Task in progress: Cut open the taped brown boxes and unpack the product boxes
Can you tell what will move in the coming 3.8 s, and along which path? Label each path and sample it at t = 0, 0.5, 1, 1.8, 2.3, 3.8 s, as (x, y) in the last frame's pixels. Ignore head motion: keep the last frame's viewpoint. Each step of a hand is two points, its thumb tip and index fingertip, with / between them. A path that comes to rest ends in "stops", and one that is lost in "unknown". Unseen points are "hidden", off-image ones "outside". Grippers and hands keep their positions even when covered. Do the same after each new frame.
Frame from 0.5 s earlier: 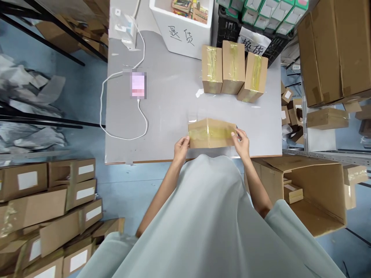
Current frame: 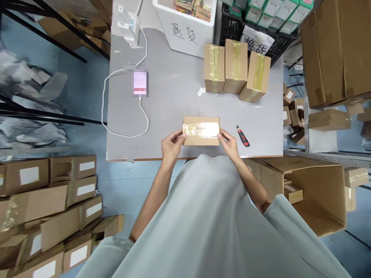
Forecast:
taped brown cardboard box: (201, 130) (213, 129) (223, 129) (198, 136) (210, 139) (222, 141)
left hand: (187, 134)/(184, 130) (189, 130)/(190, 133) (202, 130)/(200, 128) (173, 132)/(174, 134) unknown
right hand: (218, 133)/(217, 127) (230, 131)/(227, 128) (235, 131)/(238, 122) (216, 135)/(217, 133) (233, 133)/(235, 130) (236, 142)/(239, 133)

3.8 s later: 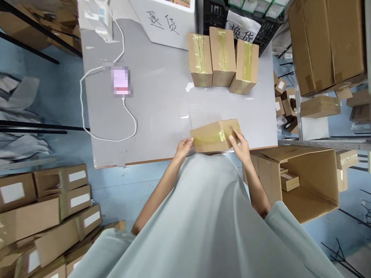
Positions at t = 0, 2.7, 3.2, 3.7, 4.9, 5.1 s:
taped brown cardboard box: (216, 136) (196, 131) (196, 131) (197, 131) stops
red and black utility knife: (236, 129) (236, 129) (236, 129) (231, 120) (195, 135) (194, 134)
taped brown cardboard box: (200, 59) (212, 60) (212, 66) stops
taped brown cardboard box: (223, 56) (235, 58) (234, 63) stops
taped brown cardboard box: (245, 66) (257, 66) (256, 63) stops
left hand: (196, 136)/(195, 139) (210, 78)/(207, 69) (183, 99)/(177, 95) (186, 141)/(176, 121) (189, 145)/(185, 122) (189, 145)/(185, 122)
right hand: (229, 136)/(232, 126) (249, 84)/(258, 88) (232, 112)/(242, 108) (231, 124)/(229, 119) (188, 139)/(191, 137) (188, 138)/(192, 136)

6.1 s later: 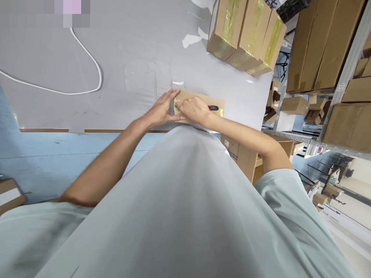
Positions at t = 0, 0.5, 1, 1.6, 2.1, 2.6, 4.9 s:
taped brown cardboard box: (200, 103) (199, 106) (205, 108) (205, 109) (197, 110) (211, 106) (206, 107)
red and black utility knife: (200, 107) (228, 112) (241, 115) (231, 115) (224, 120) (236, 106) (189, 114)
left hand: (188, 118)/(179, 90) (193, 108)/(178, 89) (191, 99)/(179, 90) (190, 101)/(181, 88) (173, 91)/(161, 88) unknown
right hand: (180, 106)/(180, 107) (219, 110)/(214, 111) (231, 113)/(224, 114) (222, 115)/(218, 115) (222, 110)/(215, 111) (232, 106)/(230, 101) (195, 122)/(192, 121)

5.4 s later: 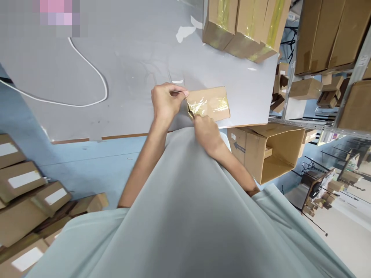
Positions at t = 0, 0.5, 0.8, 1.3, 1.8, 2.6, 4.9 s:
red and black utility knife: (194, 116) (197, 119) (199, 121) (197, 121) (195, 121) (241, 107) hidden
left hand: (187, 91)/(187, 91) (188, 94)/(188, 92) (191, 92)/(187, 93) (190, 96)/(188, 92) (193, 93)/(190, 91) (228, 104)/(225, 101) (224, 104)/(222, 99)

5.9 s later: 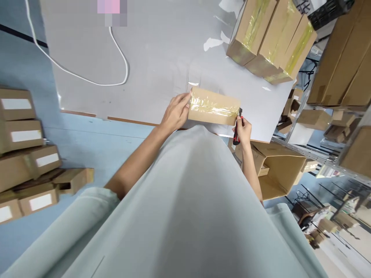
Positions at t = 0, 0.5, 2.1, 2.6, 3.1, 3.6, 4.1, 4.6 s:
taped brown cardboard box: (213, 107) (214, 104) (212, 104) (210, 107) (206, 105) (202, 101) (208, 108) (210, 107)
red and black utility knife: (237, 129) (217, 112) (241, 113) (247, 119) (237, 120) (228, 123) (230, 120) (207, 118)
left hand: (189, 105)/(193, 90) (198, 113)/(198, 93) (201, 110)/(195, 90) (201, 100)/(193, 93) unknown
right hand: (237, 115)/(237, 123) (210, 108)/(213, 111) (230, 110)/(228, 112) (240, 115)/(236, 115) (234, 116)/(230, 118) (230, 112)/(223, 117) (227, 116)/(222, 117) (204, 115)/(204, 117)

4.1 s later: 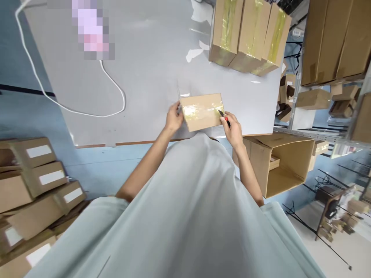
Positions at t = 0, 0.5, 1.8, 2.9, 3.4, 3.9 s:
red and black utility knife: (225, 119) (203, 122) (190, 124) (197, 132) (196, 132) (194, 132)
left hand: (193, 107)/(190, 99) (186, 101)/(188, 98) (187, 106)/(191, 104) (187, 104)/(191, 103) stops
right hand: (221, 116)/(217, 118) (199, 120)/(200, 122) (191, 126)/(193, 127) (202, 134)/(200, 138) unknown

